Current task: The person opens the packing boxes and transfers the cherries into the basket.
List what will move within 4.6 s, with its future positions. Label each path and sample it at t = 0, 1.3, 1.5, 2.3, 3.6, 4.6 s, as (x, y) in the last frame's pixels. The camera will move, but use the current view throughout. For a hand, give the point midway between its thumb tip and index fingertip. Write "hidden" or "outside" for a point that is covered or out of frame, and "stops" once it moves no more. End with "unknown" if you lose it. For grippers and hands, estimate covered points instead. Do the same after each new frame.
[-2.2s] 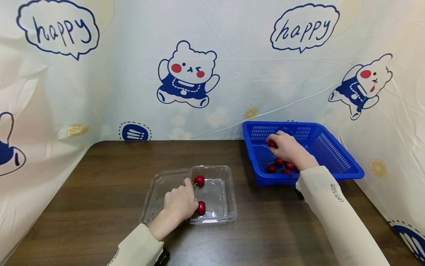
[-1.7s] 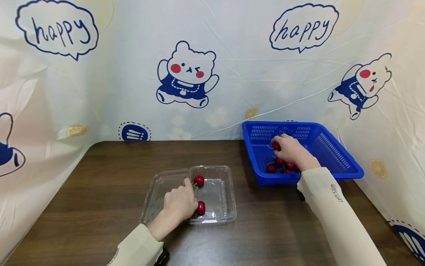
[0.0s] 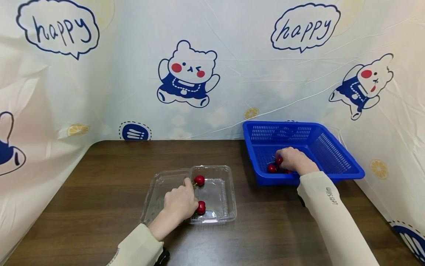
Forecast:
right hand: (273, 162) (272, 159) (269, 157) (252, 148) (214, 165) (200, 194)

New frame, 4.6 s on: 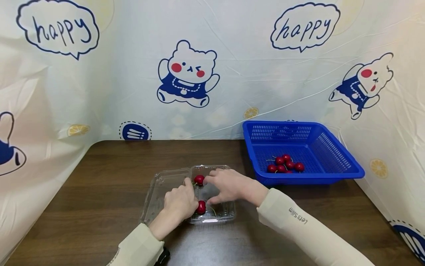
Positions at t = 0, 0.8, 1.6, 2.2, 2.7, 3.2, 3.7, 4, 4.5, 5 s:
right hand: (200, 194) (196, 204) (198, 200) (196, 201) (197, 200) (197, 200) (198, 201) (200, 200) (199, 196) (203, 183)

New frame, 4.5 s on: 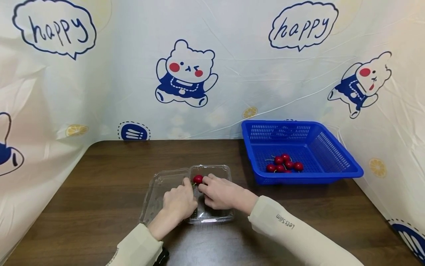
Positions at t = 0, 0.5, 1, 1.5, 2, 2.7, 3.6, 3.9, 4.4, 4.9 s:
red cherry: hidden hidden (218, 168) (230, 154) (246, 144) (262, 140) (274, 146) (275, 149) (275, 154) (275, 156)
right hand: (198, 196) (202, 183) (210, 169) (221, 155) (236, 146) (252, 143) (265, 147) (266, 151) (267, 156) (266, 157)

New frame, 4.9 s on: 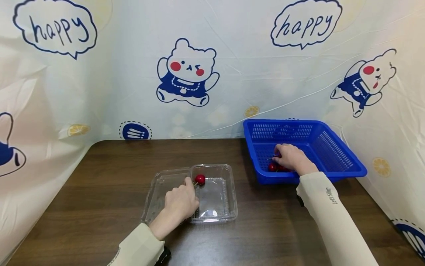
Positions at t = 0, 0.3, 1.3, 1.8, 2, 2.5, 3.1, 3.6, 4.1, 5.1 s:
right hand: (268, 157) (269, 157) (271, 155) (267, 152) (264, 148) (252, 145) (237, 146) (220, 150) (204, 166) (193, 181)

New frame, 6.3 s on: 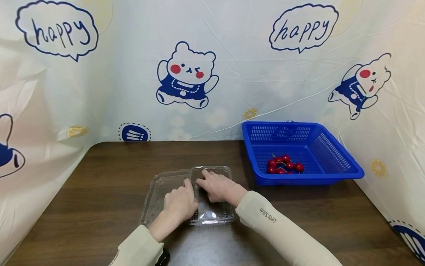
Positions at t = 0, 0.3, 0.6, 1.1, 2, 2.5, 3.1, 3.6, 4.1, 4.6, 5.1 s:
red cherry: hidden hidden hidden hidden (208, 182) (211, 175) (226, 160) (241, 151) (252, 146) (265, 142) (274, 145)
right hand: (199, 190) (201, 191) (203, 192) (203, 190) (203, 186) (204, 178) (216, 164) (231, 154) (243, 148) (256, 146) (266, 149)

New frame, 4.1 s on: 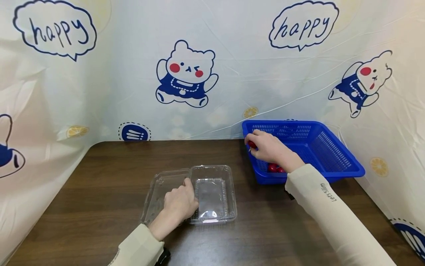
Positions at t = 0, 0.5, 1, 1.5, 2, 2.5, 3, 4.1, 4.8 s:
red cherry: (252, 145) (265, 141) (275, 144) (282, 147) (284, 153) (284, 156) (283, 156) (284, 157) (281, 156)
right hand: (243, 147) (256, 145) (266, 148) (273, 150) (276, 157) (276, 159) (276, 159) (276, 159) (270, 158)

